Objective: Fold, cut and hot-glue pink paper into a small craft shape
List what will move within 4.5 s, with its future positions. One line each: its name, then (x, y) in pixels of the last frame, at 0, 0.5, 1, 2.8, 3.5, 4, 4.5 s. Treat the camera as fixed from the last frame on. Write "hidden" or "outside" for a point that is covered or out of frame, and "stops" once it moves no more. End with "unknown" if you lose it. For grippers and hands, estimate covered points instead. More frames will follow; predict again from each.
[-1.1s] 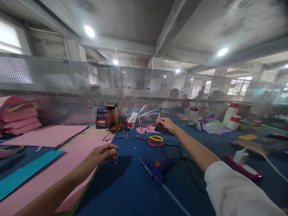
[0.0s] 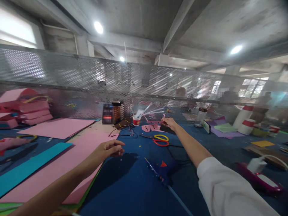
pink paper craft glasses: (154, 119) (163, 121) (171, 122) (150, 124) stops

